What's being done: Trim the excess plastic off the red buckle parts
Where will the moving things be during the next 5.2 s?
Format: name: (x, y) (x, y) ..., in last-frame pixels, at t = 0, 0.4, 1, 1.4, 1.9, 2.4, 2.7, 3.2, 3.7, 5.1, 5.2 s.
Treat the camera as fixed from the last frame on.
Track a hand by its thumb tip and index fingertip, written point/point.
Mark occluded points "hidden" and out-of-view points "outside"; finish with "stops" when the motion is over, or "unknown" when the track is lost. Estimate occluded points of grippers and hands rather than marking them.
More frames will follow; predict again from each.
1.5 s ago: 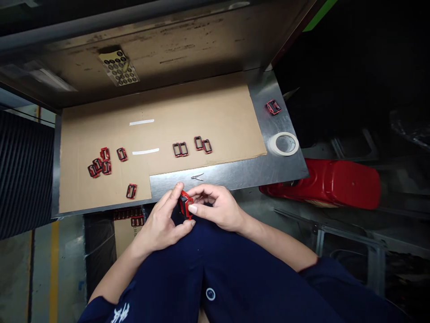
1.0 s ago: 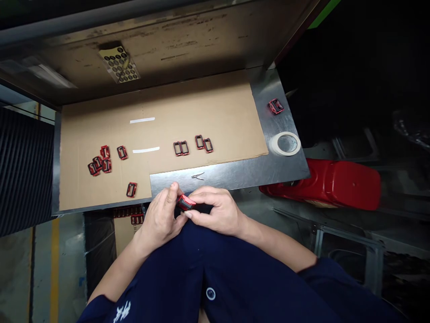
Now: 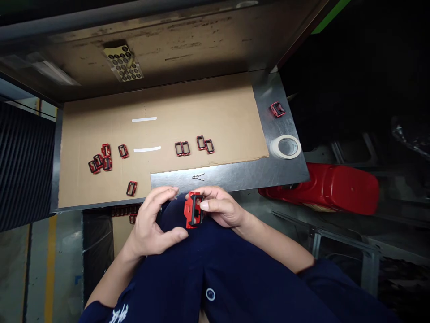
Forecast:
red and black buckle part: (194, 210) (190, 208) (188, 200) (179, 202) (176, 207) (182, 205) (186, 206) (184, 206) (184, 205) (162, 199) (162, 200)
small metal snips: (199, 178) (199, 178) (199, 178) (199, 178) (199, 177) (203, 200) (203, 208) (200, 210) (200, 211) (197, 181) (199, 176)
left hand: (186, 227)/(178, 194) (192, 223)/(186, 183) (189, 217)/(190, 192) (177, 213)/(180, 187) (181, 226)/(176, 185) (183, 219)/(180, 185) (186, 218)/(185, 183) (185, 218)/(182, 183) (189, 221)/(182, 183) (169, 218)/(159, 181) (169, 218)/(158, 182)
right hand: (199, 206)/(189, 199) (193, 205)/(189, 201) (187, 208)/(186, 203) (191, 204)/(183, 198) (202, 184)/(201, 173) (209, 201)/(202, 193) (204, 215)/(199, 215) (200, 217)/(197, 218) (199, 222)/(196, 221) (203, 186)/(200, 180) (201, 182)/(199, 175)

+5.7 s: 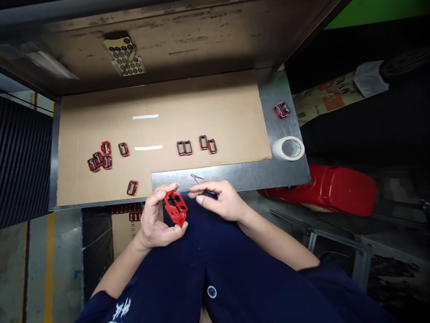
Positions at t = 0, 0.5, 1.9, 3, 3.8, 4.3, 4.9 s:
red and black buckle part: (176, 208) (184, 215) (188, 219) (186, 221) (187, 218) stops
left hand: (185, 222)/(166, 192) (191, 221)/(180, 201) (192, 225)/(186, 202) (194, 231)/(184, 199) (195, 227)/(184, 195) stops
right hand: (196, 197)/(189, 189) (186, 207)/(186, 216) (193, 214)/(197, 226) (195, 215)/(195, 225) (189, 206)/(186, 218) (188, 204)/(198, 220) (189, 205)/(183, 213)

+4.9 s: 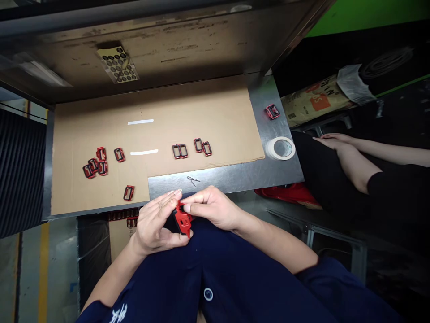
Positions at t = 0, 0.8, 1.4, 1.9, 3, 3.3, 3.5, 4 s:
red and black buckle part: (183, 219) (185, 220) (179, 222) (154, 222) (141, 219) (141, 216) (137, 200) hidden
left hand: (190, 227)/(180, 196) (190, 227)/(182, 199) (190, 232)/(172, 200) (170, 241)/(148, 201) (149, 239)/(147, 198) (149, 237)/(146, 197) (139, 211)/(134, 181) (124, 182)/(117, 191)
right hand: (183, 208)/(178, 216) (184, 209)/(186, 219) (181, 204)/(180, 205) (192, 183)/(188, 183) (197, 190)/(198, 178) stops

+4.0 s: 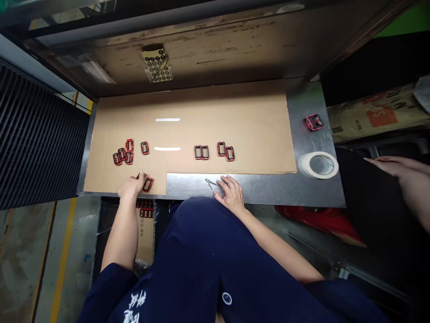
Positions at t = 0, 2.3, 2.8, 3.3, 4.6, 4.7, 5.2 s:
red and black buckle part: (148, 184) hidden (137, 213) (137, 213) hidden hidden hidden
red and black buckle part: (221, 149) (221, 149) (221, 149) (221, 149) (195, 195) (195, 197) (190, 211)
red and black buckle part: (230, 153) (230, 153) (230, 153) (230, 153) (214, 196) (216, 198) (212, 206)
left hand: (145, 173)/(138, 181) (140, 213)/(137, 213) unknown
right hand: (216, 191)/(217, 182) (217, 195)/(221, 184) (216, 195)/(219, 183) (225, 173)/(225, 166) (213, 219)/(218, 176) (214, 219)/(219, 176) (211, 226)/(214, 184)

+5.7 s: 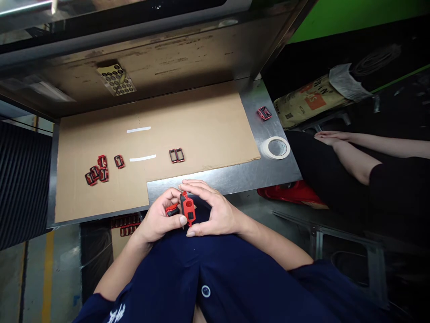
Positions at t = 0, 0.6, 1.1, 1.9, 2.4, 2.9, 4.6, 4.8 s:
red and black buckle part: (172, 210) (173, 215) (169, 211) (171, 214) (173, 215) (171, 218) (161, 210) (171, 214)
red and black buckle part: (187, 209) (189, 210) (186, 205) (183, 202) (183, 206) (182, 203) (171, 201) (183, 207)
left hand: (187, 217)/(183, 203) (188, 219)/(184, 204) (181, 213)/(181, 194) (187, 218)/(177, 184) (184, 212)/(177, 187) (183, 211)/(166, 198) (175, 215)/(164, 182) (185, 220)/(175, 187)
right hand: (187, 237)/(180, 187) (196, 205)/(189, 204) (190, 218)/(190, 213) (184, 215)/(186, 217) (191, 207)/(184, 196) (185, 213)/(179, 203) (191, 189)/(193, 181) (195, 187)/(197, 183)

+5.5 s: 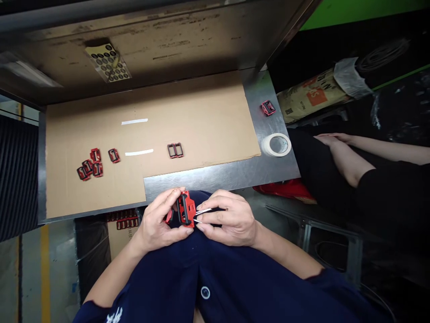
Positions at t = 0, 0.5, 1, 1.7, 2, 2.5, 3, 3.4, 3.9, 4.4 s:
small metal snips: (204, 212) (203, 213) (202, 214) (196, 219) (195, 195) (201, 175) stops
red and black buckle part: (170, 214) (169, 214) (171, 215) (170, 216) (159, 215) (157, 219) (163, 220) stops
red and black buckle part: (186, 209) (186, 208) (186, 208) (184, 210) (171, 210) (168, 211) (177, 216) (176, 216) (172, 214) (174, 213)
left hand: (191, 225)/(182, 187) (191, 224)/(180, 187) (191, 227)/(181, 189) (190, 224)/(180, 187) (179, 228)/(165, 190) (178, 227)/(161, 194) (183, 225)/(166, 202) (183, 224)/(168, 198) (181, 231)/(165, 196) (182, 227)/(166, 198)
right hand: (197, 223)/(199, 223) (197, 224)/(198, 223) (197, 225)/(198, 224) (196, 224)/(194, 226) (200, 195)/(200, 195) (201, 179)/(202, 177) (183, 213)/(175, 210) (178, 209)/(187, 225) (182, 197)/(181, 217) (183, 215)/(178, 220)

